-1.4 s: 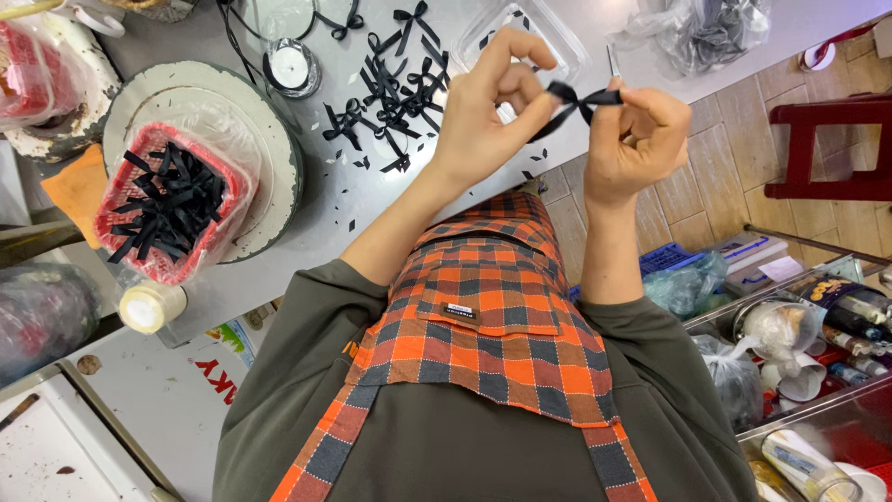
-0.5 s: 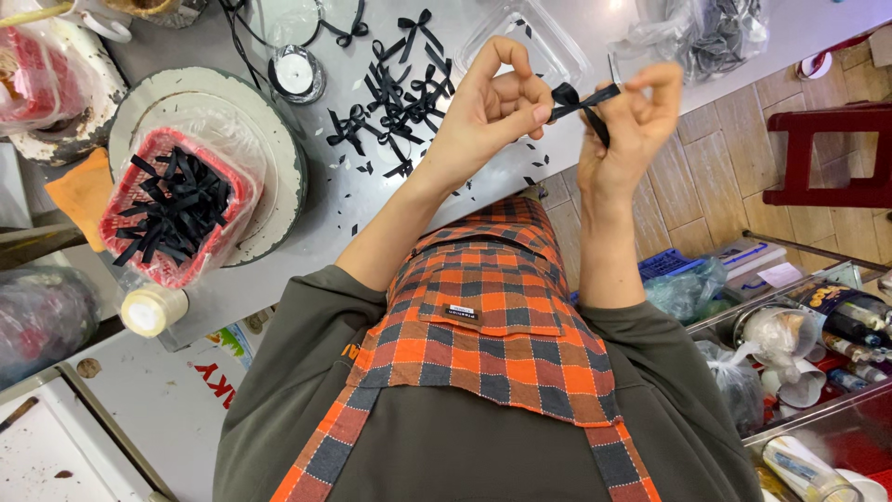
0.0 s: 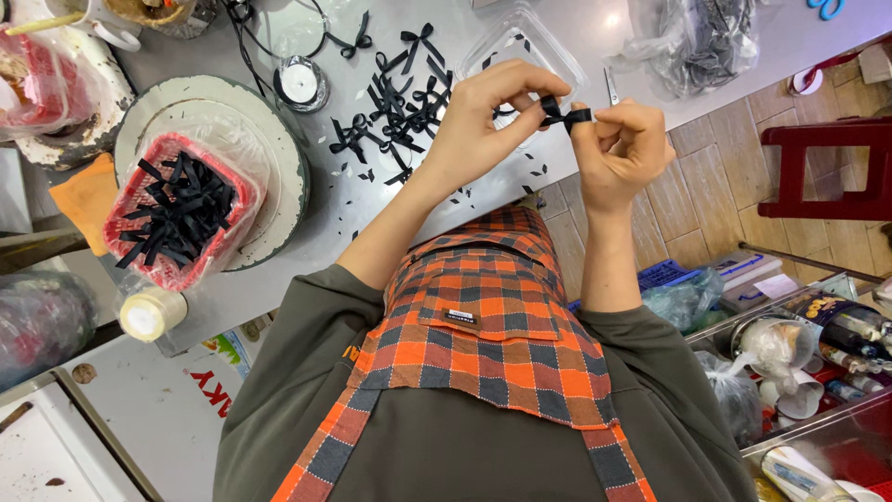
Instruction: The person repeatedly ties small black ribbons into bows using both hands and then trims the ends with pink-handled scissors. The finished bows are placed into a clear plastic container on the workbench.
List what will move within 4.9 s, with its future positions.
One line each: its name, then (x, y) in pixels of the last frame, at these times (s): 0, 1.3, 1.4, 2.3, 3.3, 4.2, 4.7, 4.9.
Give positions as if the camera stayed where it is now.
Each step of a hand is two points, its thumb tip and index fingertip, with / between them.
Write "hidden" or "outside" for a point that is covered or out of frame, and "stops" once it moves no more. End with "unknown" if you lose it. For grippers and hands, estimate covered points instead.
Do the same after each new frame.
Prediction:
small black ribbon bow: (564, 117) (567, 108) (562, 113) (554, 116) (569, 93) (570, 38) (573, 49) (572, 50)
pink-handled scissors: (612, 92) (612, 92) (612, 92) (612, 92) (618, 101) (638, 92) (576, 147) (571, 147)
left hand: (539, 112)/(559, 82) (541, 97)/(536, 80) (536, 101)/(536, 84) (538, 111)/(541, 67) (552, 125)/(539, 94) (556, 100)/(567, 62) (554, 126)/(572, 67) (548, 128)/(569, 66)
right hand: (578, 104)/(605, 115) (587, 106)/(613, 136) (581, 105)/(610, 137) (567, 131)/(572, 111) (621, 92)/(617, 86) (630, 126)/(639, 99) (581, 194)/(576, 147) (576, 190)/(572, 149)

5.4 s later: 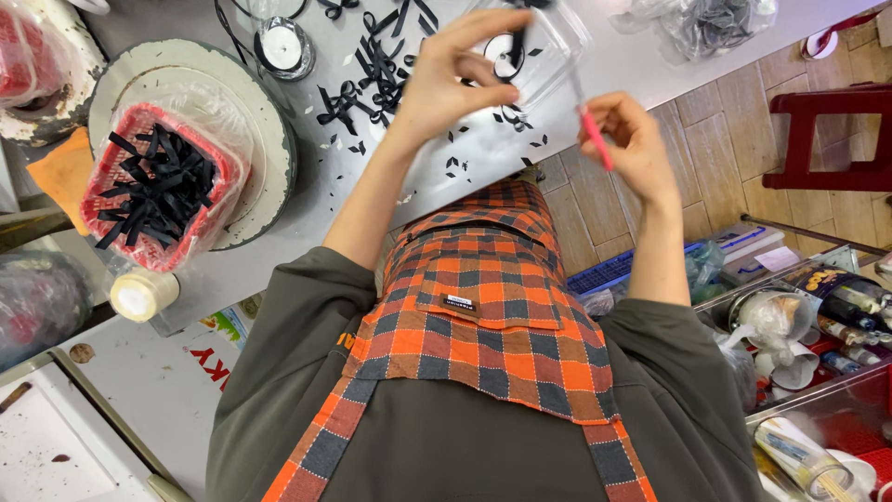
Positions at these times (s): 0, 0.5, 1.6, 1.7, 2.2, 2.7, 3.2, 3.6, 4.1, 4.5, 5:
small black ribbon bow: (527, 7) (461, 87) stops
pink-handled scissors: (587, 119) (615, 80) (632, 69) stops
black ribbon length for a bow: (513, 112) (513, 112) (601, 65) (602, 64) (576, 97) (577, 103) (626, 105) (608, 77) (611, 79) (594, 97) (586, 107)
left hand: (506, 100)/(516, 27) (442, 70)/(404, 7) (561, 68)/(565, 50) (569, 76)/(576, 48) (568, 88)/(554, 86) (565, 95)/(545, 97) (559, 116)/(557, 113) (570, 90)/(592, 73) (582, 95)/(600, 70) (582, 112)/(599, 92) (569, 119)/(596, 96)
right hand: (581, 143)/(587, 113) (603, 107)/(632, 78) (624, 50)/(601, 52) (624, 55)/(601, 52) (649, 71)/(672, 23) (588, 103)/(580, 105) (716, 83)/(685, 94) (622, 103)/(632, 84) (627, 91)/(621, 79) (595, 103)/(587, 92) (591, 121)/(580, 95)

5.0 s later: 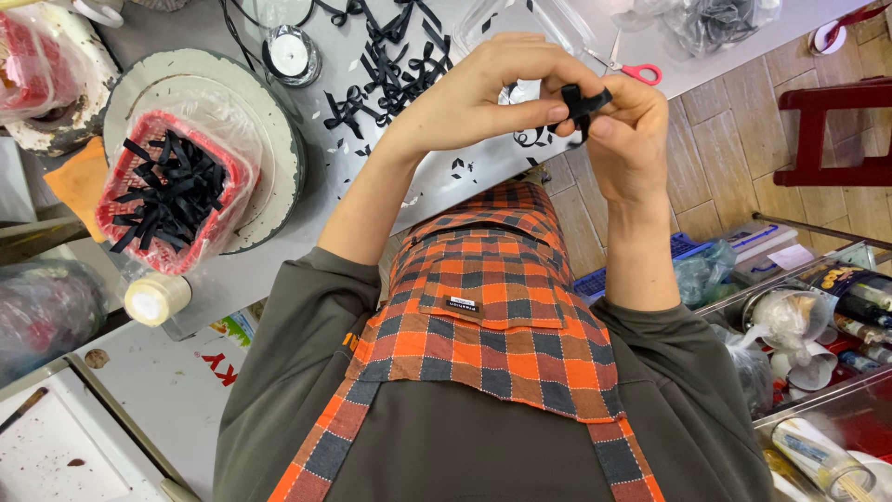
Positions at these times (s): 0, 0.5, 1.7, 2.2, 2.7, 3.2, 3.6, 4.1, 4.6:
black ribbon length for a bow: (583, 106) (578, 121) (585, 85) (593, 91) (600, 96) (582, 92) (586, 105) (586, 112) (594, 104)
left hand: (565, 119)/(591, 95) (571, 105)/(554, 69) (552, 79)/(549, 53) (584, 114)/(564, 41) (566, 94)/(596, 54) (554, 71)/(552, 50) (561, 83)/(564, 62) (568, 97)/(574, 83) (572, 105)/(564, 43)
right hand: (588, 121)/(577, 95) (613, 121)/(597, 114) (622, 101)/(647, 96) (598, 116)/(615, 75) (586, 97)/(606, 90) (612, 103)/(631, 73) (635, 78)/(617, 59) (619, 65)/(607, 46) (652, 75)/(673, 57)

